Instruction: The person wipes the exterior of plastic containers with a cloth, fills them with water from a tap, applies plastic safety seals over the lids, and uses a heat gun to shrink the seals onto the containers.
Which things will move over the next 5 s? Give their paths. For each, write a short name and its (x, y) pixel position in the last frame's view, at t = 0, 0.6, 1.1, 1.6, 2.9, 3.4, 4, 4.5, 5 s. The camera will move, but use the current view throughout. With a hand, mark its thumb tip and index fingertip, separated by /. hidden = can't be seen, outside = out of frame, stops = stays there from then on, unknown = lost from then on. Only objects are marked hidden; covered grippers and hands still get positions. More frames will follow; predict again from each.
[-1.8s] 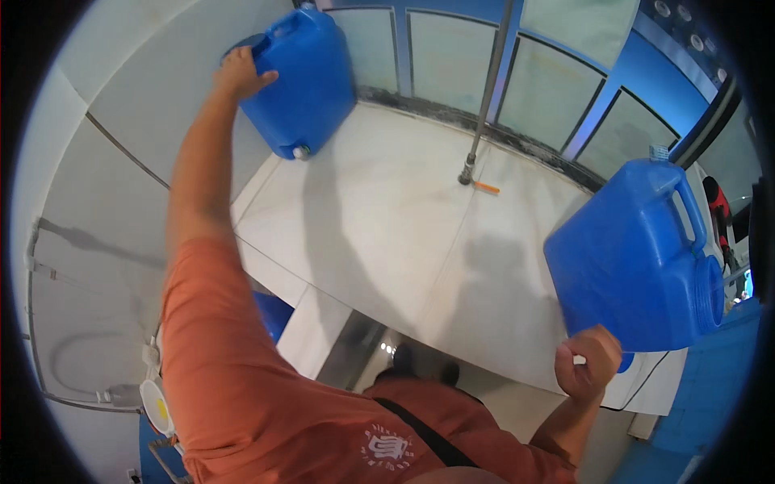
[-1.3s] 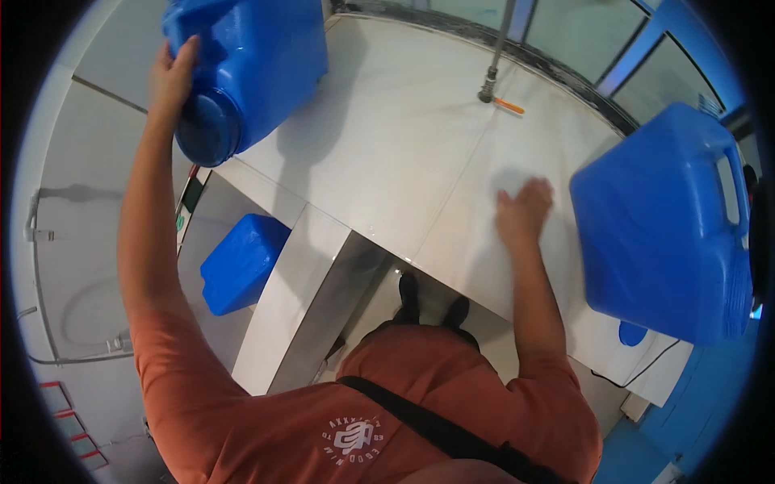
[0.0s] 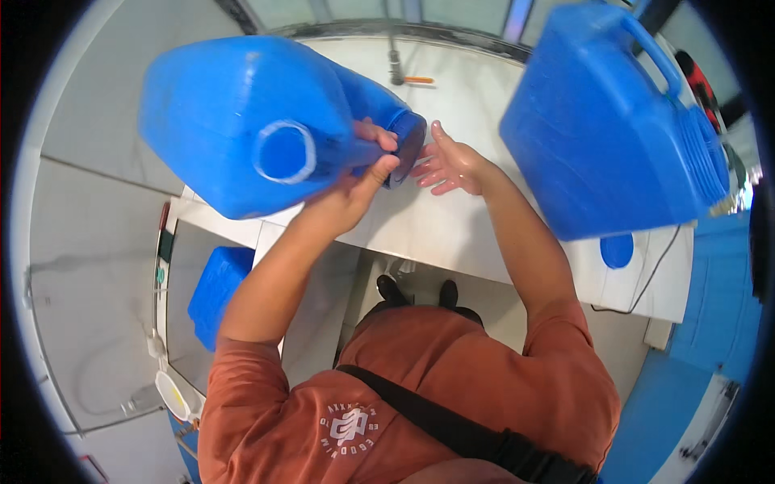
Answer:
blue water container with white spigot: (260, 121) (268, 41) (321, 33) (345, 70) (361, 79) stops
dark blue round screw lid: (408, 148) (448, 136) (437, 69) (488, 191) (490, 208) stops
left hand: (389, 164)/(372, 134) (372, 113)/(372, 99) outside outside (275, 414)/(274, 410) (258, 431)/(240, 432) (262, 380)/(251, 372) (488, 391)/(502, 379) (733, 208)/(739, 194)
right hand: (427, 129)/(414, 161) (425, 135)/(463, 112) (440, 69)/(443, 62) (480, 225)/(483, 189) (428, 288)/(417, 276) (317, 344)/(311, 332) (483, 351)/(488, 347) (510, 384)/(510, 385) (555, 393)/(554, 394)

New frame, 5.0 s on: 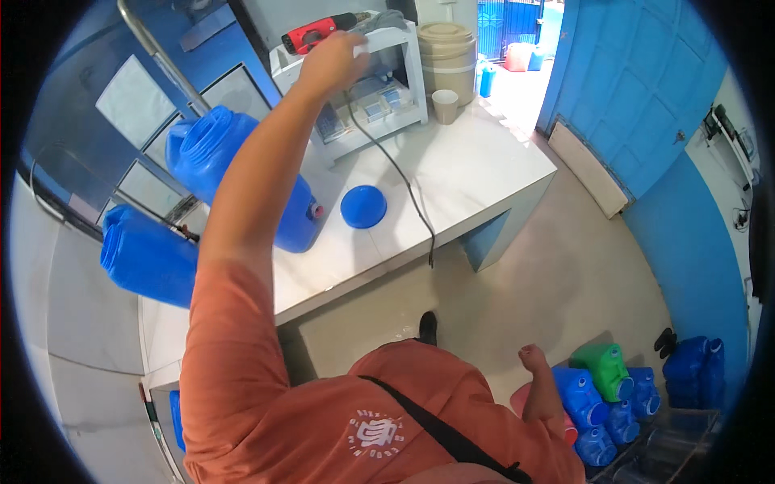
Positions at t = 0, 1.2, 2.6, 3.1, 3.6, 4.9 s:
grey wiping cloth: (383, 22) (447, 62) (360, 359) (337, 297) (348, 321) (386, 318)
right hand: (519, 352)/(523, 352) outside (355, 332)/(357, 328) (347, 286)/(341, 272) (379, 308)/(358, 286) (416, 342)/(416, 291)

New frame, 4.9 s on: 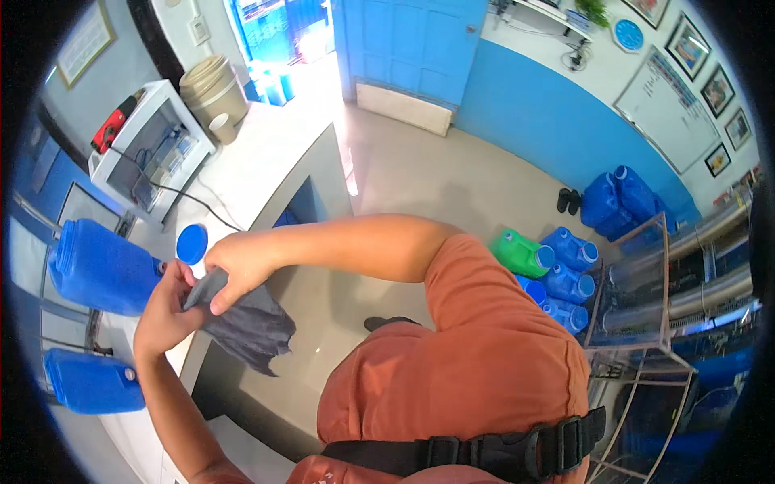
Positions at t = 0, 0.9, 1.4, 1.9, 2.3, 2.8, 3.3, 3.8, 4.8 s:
grey wiping cloth: (246, 321) (230, 388) (185, 318) (92, 249) (111, 270) (99, 261) (120, 219) (99, 207) (166, 293)
left hand: (204, 314)/(196, 284) (221, 368)/(239, 345) (175, 348)/(166, 315) (36, 250)/(36, 247) (55, 248)/(56, 251) (58, 251)/(54, 250) (56, 244)/(55, 244) (47, 239)/(58, 251) (48, 231)/(56, 230)
right hand: (231, 313)/(216, 275) (218, 406)/(238, 390) (187, 302)/(181, 302) (86, 261)/(82, 224) (118, 298)/(106, 257) (106, 284)/(99, 244) (94, 225)/(91, 224) (75, 214)/(76, 226) (169, 309)/(155, 312)

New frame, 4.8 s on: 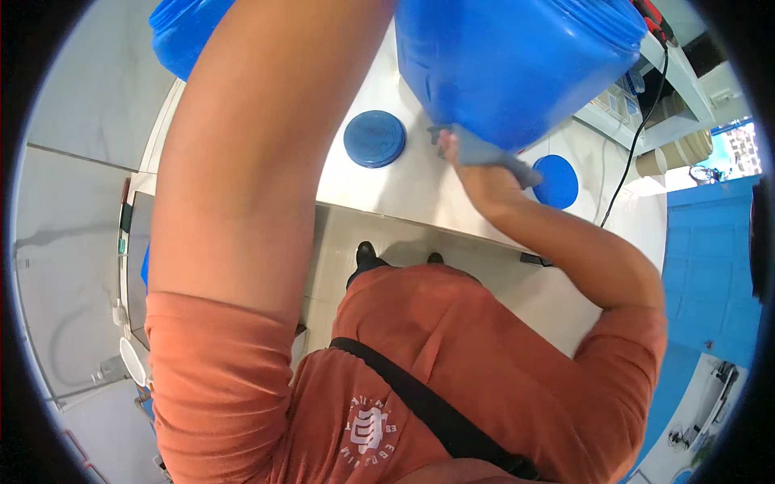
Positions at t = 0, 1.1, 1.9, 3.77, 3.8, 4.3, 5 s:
blue water container with white spigot: (188, 34) (188, 34) (188, 34) (188, 34) (188, 34) (181, 60) (212, 60)
grey wiping cloth: (484, 154) outside outside (559, 239) (529, 228) (189, 51) (275, 123)
left hand: outside (292, 171)/(297, 158) (278, 143)/(288, 118) (126, 21)/(124, 6) (139, 10)/outside outside outside
right hand: (460, 160)/(444, 135) outside (470, 4)/outside (543, 196)/(560, 163) (516, 198)/(530, 162) (216, 81)/(176, 78) (276, 133)/(257, 129)

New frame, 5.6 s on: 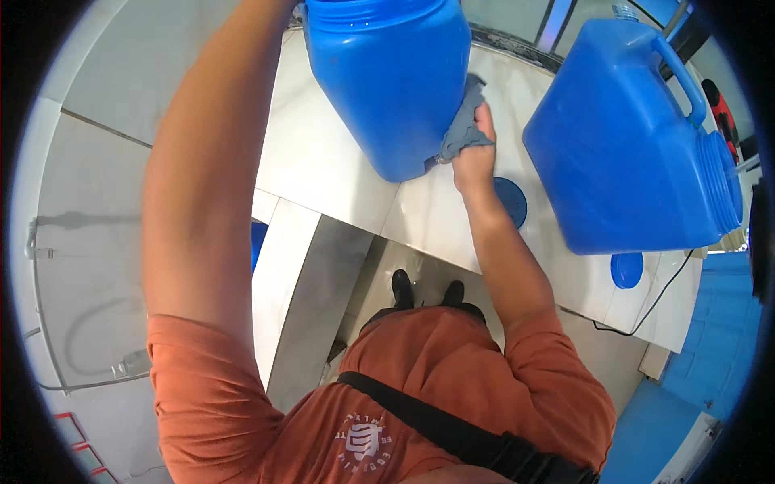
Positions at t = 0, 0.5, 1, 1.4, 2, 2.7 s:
blue water container with white spigot: (387, 82) (382, 75) (400, 62) (391, 66) (399, 59) (391, 34)
grey wiping cloth: (465, 121) (443, 32) (352, 29) (471, 119) outside (400, 78)
left hand: outside outside outside outside outside (247, 98)/(238, 73)
right hand: (462, 107)/(465, 83) (441, 17)/outside (335, 93)/(312, 60) (458, 87)/(450, 75) outside (369, 125)/(365, 82)

